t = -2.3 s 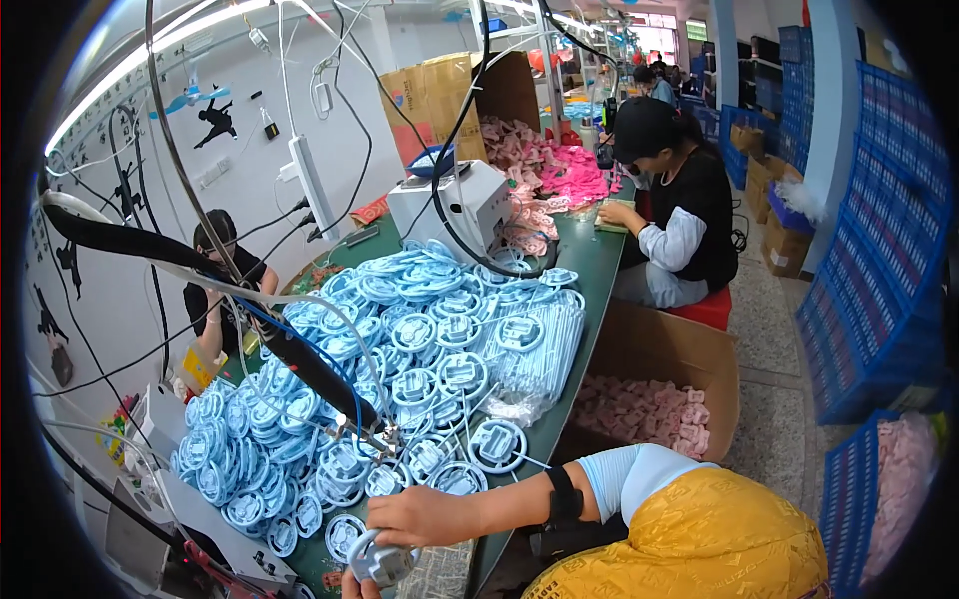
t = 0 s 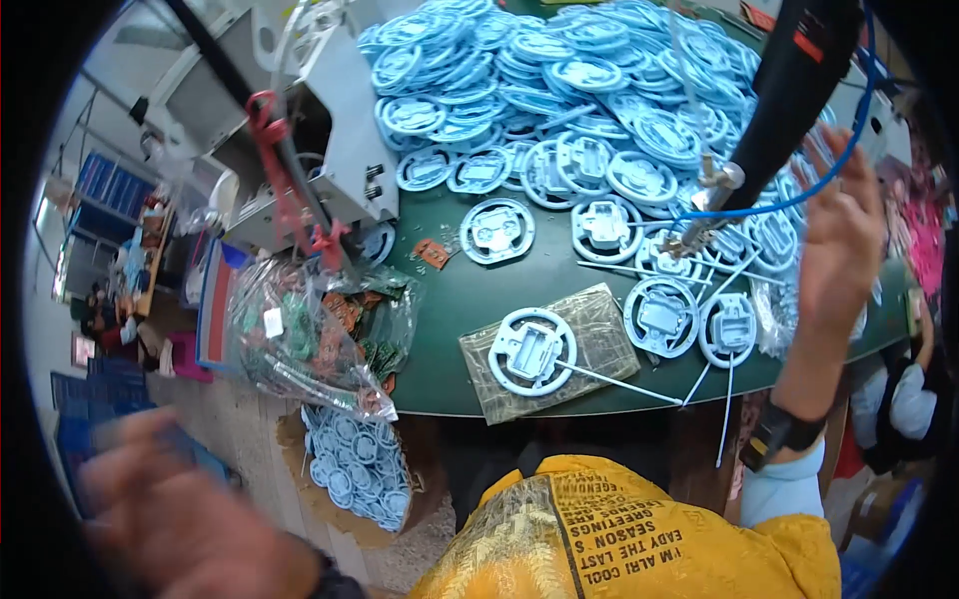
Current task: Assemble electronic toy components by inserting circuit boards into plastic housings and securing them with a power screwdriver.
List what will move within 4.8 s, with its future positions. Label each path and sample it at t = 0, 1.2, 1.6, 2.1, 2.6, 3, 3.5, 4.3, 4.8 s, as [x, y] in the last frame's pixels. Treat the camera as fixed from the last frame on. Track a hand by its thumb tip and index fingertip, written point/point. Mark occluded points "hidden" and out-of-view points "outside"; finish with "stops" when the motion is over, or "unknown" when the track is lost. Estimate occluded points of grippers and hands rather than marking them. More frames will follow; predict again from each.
blue ring housing with attached rod: [532, 352] [526, 347] [541, 350] [544, 351] [541, 350] [539, 347] [539, 346] [550, 359] [557, 357]
black power screwdriver: [779, 105] [747, 125] [692, 128] [619, 123] [657, 119] [692, 137] [688, 91] [555, 47] [615, 57]
left hand: [324, 532]/[261, 421] [531, 362]/[522, 330] [552, 408]/[539, 339] [551, 407]/[540, 342] [552, 406]/[542, 339] [547, 403]/[543, 325] [547, 373]/[543, 323] [546, 395]/[548, 322] [552, 390]/[543, 319]
right hand: [850, 205]/[846, 135] [716, 91]/outside [612, 150]/[635, 41] [537, 167]/[570, 66] [565, 155]/[600, 37] [583, 186]/[626, 69] [579, 172]/[607, 83] [513, 174]/[555, 104] [544, 185]/[587, 98]

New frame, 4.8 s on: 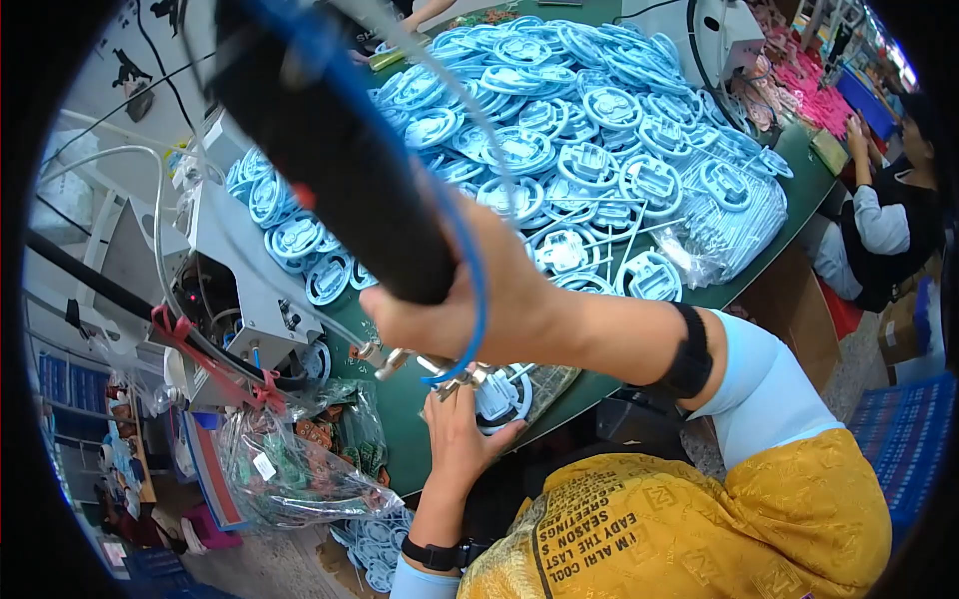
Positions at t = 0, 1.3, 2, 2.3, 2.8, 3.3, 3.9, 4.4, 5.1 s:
blue ring housing with attached rod: [499, 397] [496, 400] [497, 406] [502, 410] [498, 390] hidden hidden [472, 407] [440, 429]
black power screwdriver: [357, 180] [366, 316] [248, 361] [246, 373] [350, 322] [351, 377] [352, 374] [575, 121] [522, 127]
left hand: [518, 421]/[476, 367] [514, 415]/[473, 389] [518, 428]/[463, 382] [518, 428]/[465, 384] [514, 419]/[465, 381] [516, 417]/[480, 387] [519, 424]/[483, 383] [488, 436]/[453, 392] [456, 452]/[411, 423]
right hand: [373, 298]/[370, 208] [380, 346]/[372, 251] [318, 391]/[281, 283] [321, 381]/[298, 326] [338, 329]/[316, 202] [378, 415]/[365, 330] [383, 409]/[352, 300] [492, 172]/[498, 86] [484, 215]/[471, 129]

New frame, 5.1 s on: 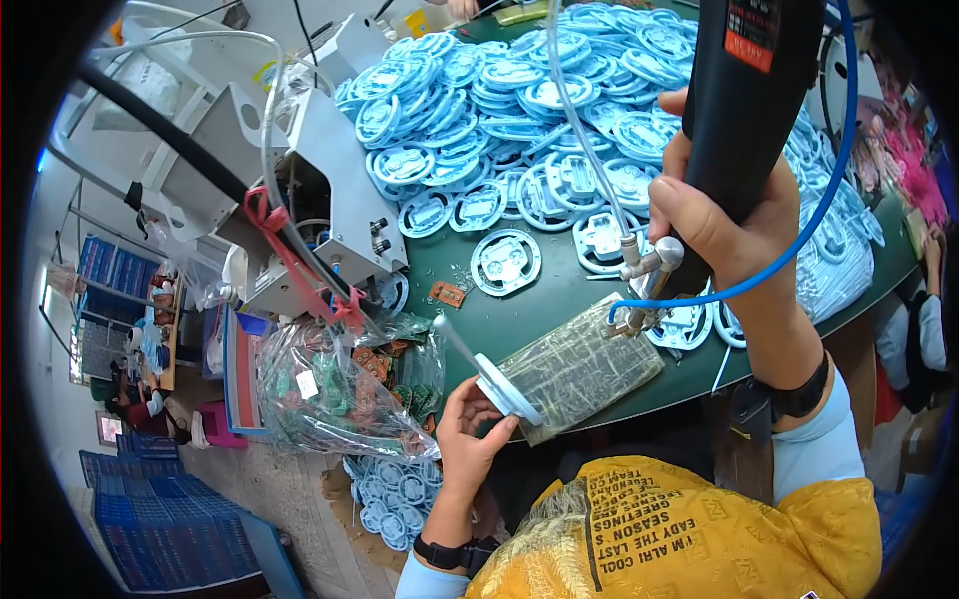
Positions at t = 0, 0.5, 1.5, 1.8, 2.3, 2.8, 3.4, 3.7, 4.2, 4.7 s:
blue ring housing with attached rod: [506, 391] [542, 389] [555, 374] [554, 374] [555, 373] [568, 382] [526, 415] [534, 413] [543, 398] [573, 404]
black power screwdriver: [734, 120] [750, 91] [712, 169] [695, 175] [707, 183] [726, 119] [722, 65] stops
left hand: [515, 418]/[478, 377] [549, 415]/[526, 367] [593, 411]/[604, 372] [594, 413]/[606, 377] [595, 412]/[607, 377] [588, 413]/[590, 365] [518, 440]/[517, 386] [531, 441]/[528, 385] [553, 432]/[528, 383] [537, 433]/[534, 405]
right hand: [658, 188]/[658, 102] [668, 129]/[672, 56] [609, 244]/[616, 137] [594, 256]/[607, 152] [603, 270]/[613, 207] [630, 168]/[653, 79] [744, 163]/[789, 113] [582, 415]/[603, 401] [550, 432]/[574, 416] [606, 406]/[592, 396]

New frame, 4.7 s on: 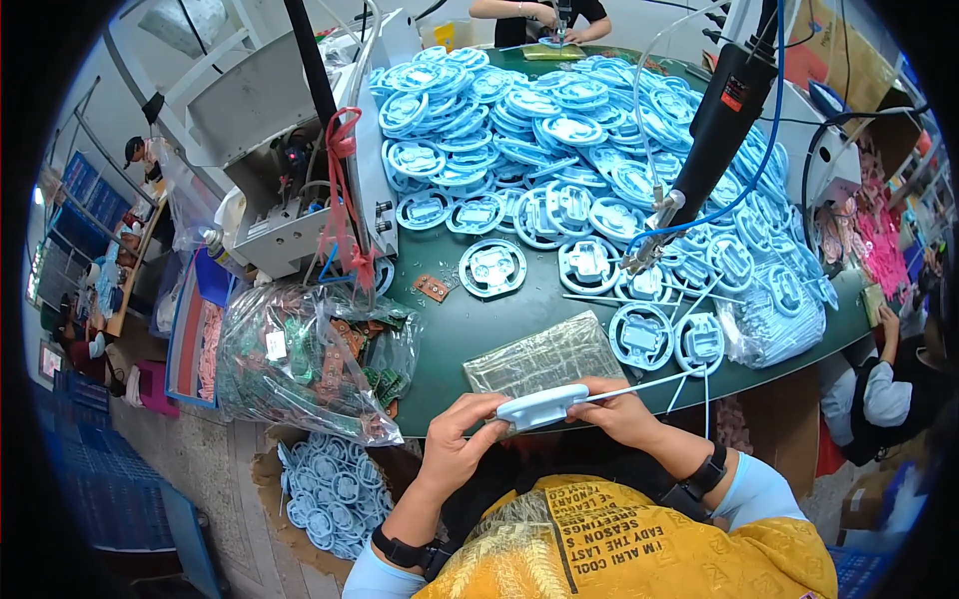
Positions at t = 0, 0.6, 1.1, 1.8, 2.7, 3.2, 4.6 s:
blue ring housing with attached rod: [541, 406] [544, 409] [371, 510] hidden hidden hidden hidden
open blue ring housing: [423, 210] [423, 210] [423, 210] hidden [557, 357] [478, 303] [549, 363]
small brown circuit board: [432, 288] [432, 288] [432, 288] [432, 288] [476, 303] [427, 345] [526, 362]
left hand: [504, 428]/[506, 400] [514, 428]/[515, 407] [348, 501]/[350, 494] [418, 490]/[422, 476] [479, 305]/[466, 306] [418, 356]/[413, 350] [503, 372]/[511, 360]
right hand: [570, 413]/[557, 402] [565, 407]/[554, 397] [520, 327]/[523, 314] [451, 263]/[450, 255] [590, 368]/[588, 349] [511, 302]/[505, 279] [581, 373]/[573, 362]

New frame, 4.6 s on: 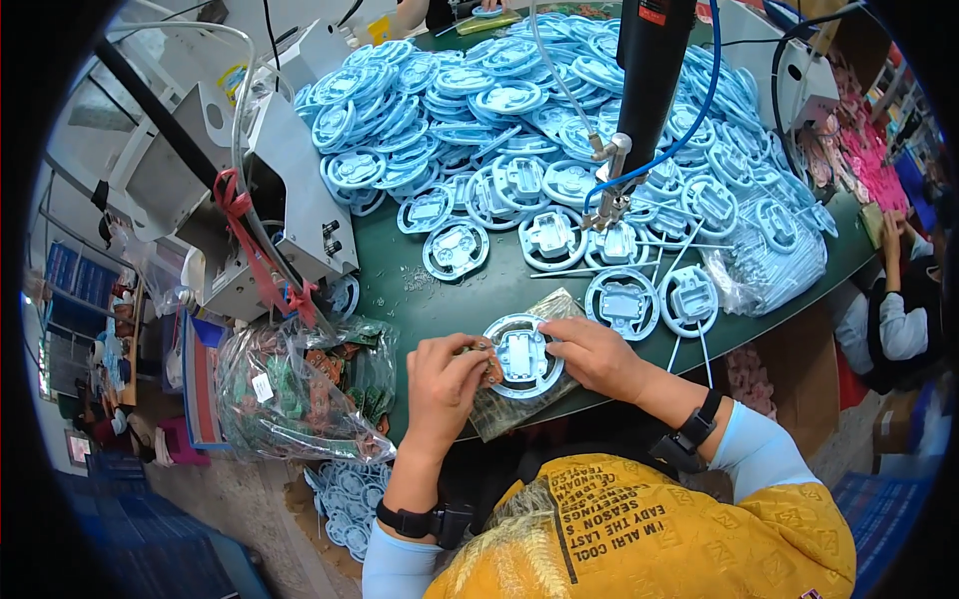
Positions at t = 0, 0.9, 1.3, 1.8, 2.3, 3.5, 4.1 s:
open blue ring housing: [520, 356] [530, 362] [535, 362] [531, 365] [530, 371] [530, 378] [530, 380]
small brown circuit board: [490, 364] [524, 357] [543, 356] [559, 359] [559, 364] [536, 370] [538, 374]
left hand: [480, 370]/[484, 357] [518, 373]/[523, 358] [523, 368]/[531, 356] [519, 372]/[526, 362] [516, 380]/[522, 366] [520, 387]/[525, 374] [518, 392]/[523, 376]
right hand: [563, 355]/[552, 346] [569, 365]/[552, 346] [570, 365]/[555, 346] [565, 367]/[548, 348] [565, 373]/[551, 355] stops

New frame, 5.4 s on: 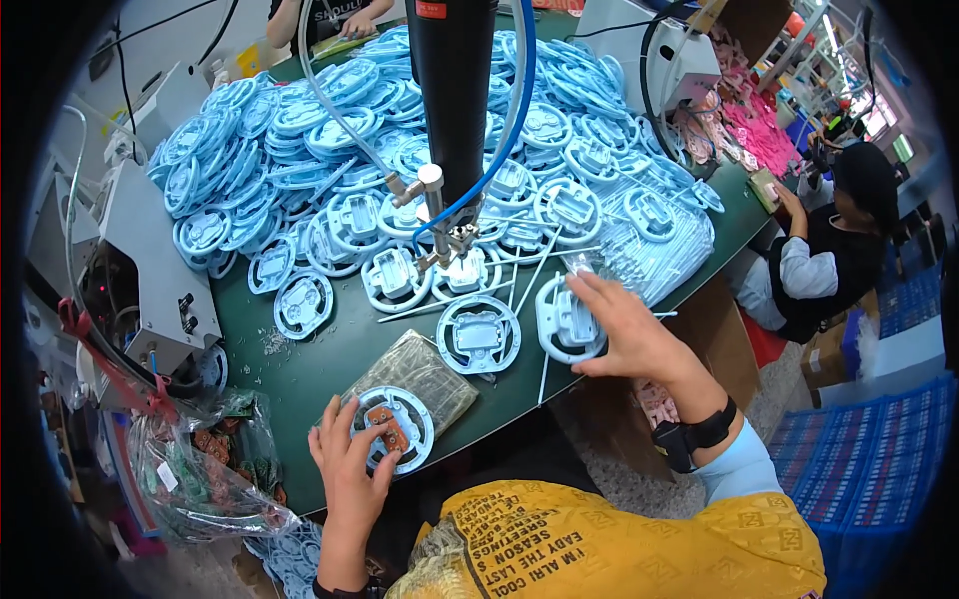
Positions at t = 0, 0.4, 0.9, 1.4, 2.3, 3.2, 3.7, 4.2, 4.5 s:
open blue ring housing: [391, 430] [384, 421] [392, 416] [394, 422] [387, 428] [410, 406] [397, 424] stops
small brown circuit board: [387, 428] [379, 420] [386, 417] [391, 425] [383, 429] [404, 412] [392, 428] stops
blue ring housing with rod: [569, 317] [512, 226] hidden hidden hidden hidden hidden hidden hidden
thin blue plastic rod: [544, 377] [544, 377] [528, 351] [470, 391] [450, 394] [463, 404] [451, 395] stops
left hand: [394, 459]/[381, 431] [385, 449]/[375, 422] [423, 457]/[382, 417] [423, 457]/[382, 423] [416, 465]/[378, 425] [435, 446]/[392, 403] [425, 464]/[386, 423] stops
right hand: [582, 369]/[571, 279] [550, 324]/[535, 260] [523, 381]/[524, 379] [452, 403]/[449, 394] [441, 411]/[437, 402] [464, 385]/[456, 383] [447, 407]/[438, 402] stops

